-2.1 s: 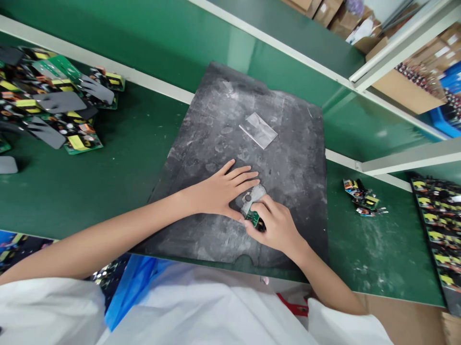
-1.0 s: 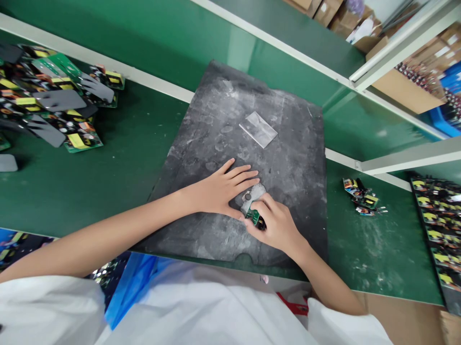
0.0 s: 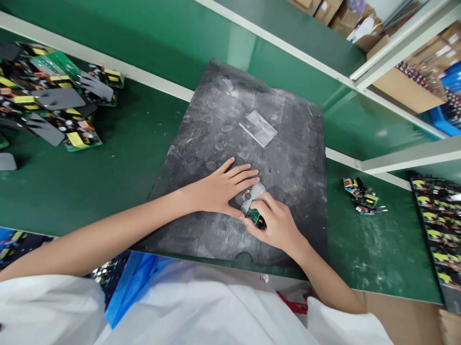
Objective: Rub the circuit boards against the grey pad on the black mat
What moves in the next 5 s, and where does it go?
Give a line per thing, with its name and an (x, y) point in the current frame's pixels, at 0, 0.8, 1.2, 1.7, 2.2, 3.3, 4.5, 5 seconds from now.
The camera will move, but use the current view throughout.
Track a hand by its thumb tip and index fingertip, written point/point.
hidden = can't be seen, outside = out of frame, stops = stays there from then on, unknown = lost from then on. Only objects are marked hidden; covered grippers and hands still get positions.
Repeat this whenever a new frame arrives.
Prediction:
small green circuit board: (256, 218) (256, 218) (256, 217) (256, 216) (253, 219) (265, 204) (269, 198) (256, 219)
right hand: (248, 217)/(253, 214) (248, 217)/(252, 214) (248, 217)/(252, 214) (248, 216)/(253, 214) (246, 217)/(252, 214) (254, 207)/(260, 206) (259, 202)/(263, 201) (254, 210)/(259, 209)

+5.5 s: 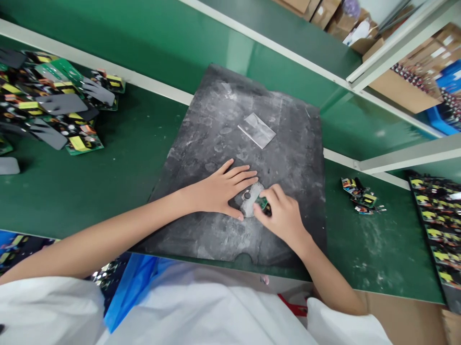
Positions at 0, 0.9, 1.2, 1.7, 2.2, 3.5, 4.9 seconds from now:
small green circuit board: (263, 204) (262, 209) (261, 208) (262, 209) (259, 214) (254, 217) (256, 218)
right hand: (255, 206)/(260, 205) (253, 209)/(257, 207) (254, 208)/(258, 206) (254, 209)/(257, 205) (252, 211)/(256, 209) (248, 216)/(252, 213) (250, 217)/(254, 214)

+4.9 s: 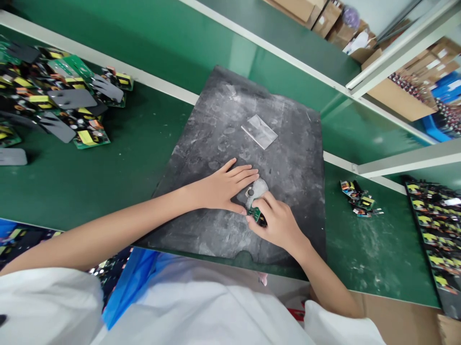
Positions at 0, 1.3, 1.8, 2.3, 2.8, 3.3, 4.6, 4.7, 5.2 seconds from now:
small green circuit board: (257, 216) (265, 204) (258, 214) (256, 218) (259, 213) (260, 214) (263, 210) (267, 206) (253, 223)
right hand: (251, 214)/(255, 212) (256, 208)/(259, 206) (253, 212)/(255, 210) (252, 214)/(255, 212) (253, 212)/(256, 211) (253, 213)/(256, 211) (256, 210)/(260, 208) (258, 208)/(261, 207) (252, 215)/(256, 213)

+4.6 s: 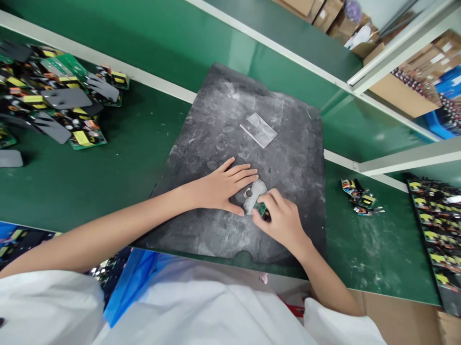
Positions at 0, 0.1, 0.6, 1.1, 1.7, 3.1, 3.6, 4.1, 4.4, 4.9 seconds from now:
small green circuit board: (263, 210) (267, 206) (252, 223) (256, 218) (263, 210) (263, 210) (264, 210) (259, 213) (252, 219) (263, 209)

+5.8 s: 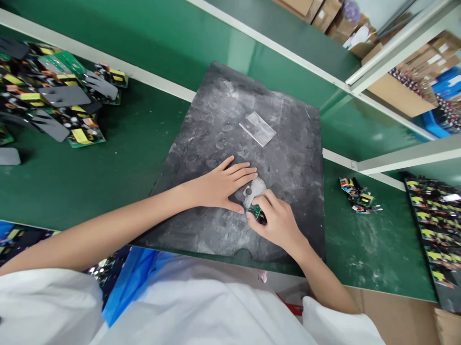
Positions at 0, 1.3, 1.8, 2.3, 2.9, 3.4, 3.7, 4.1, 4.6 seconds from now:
small green circuit board: (257, 214) (258, 213) (259, 211) (264, 205) (256, 215) stops

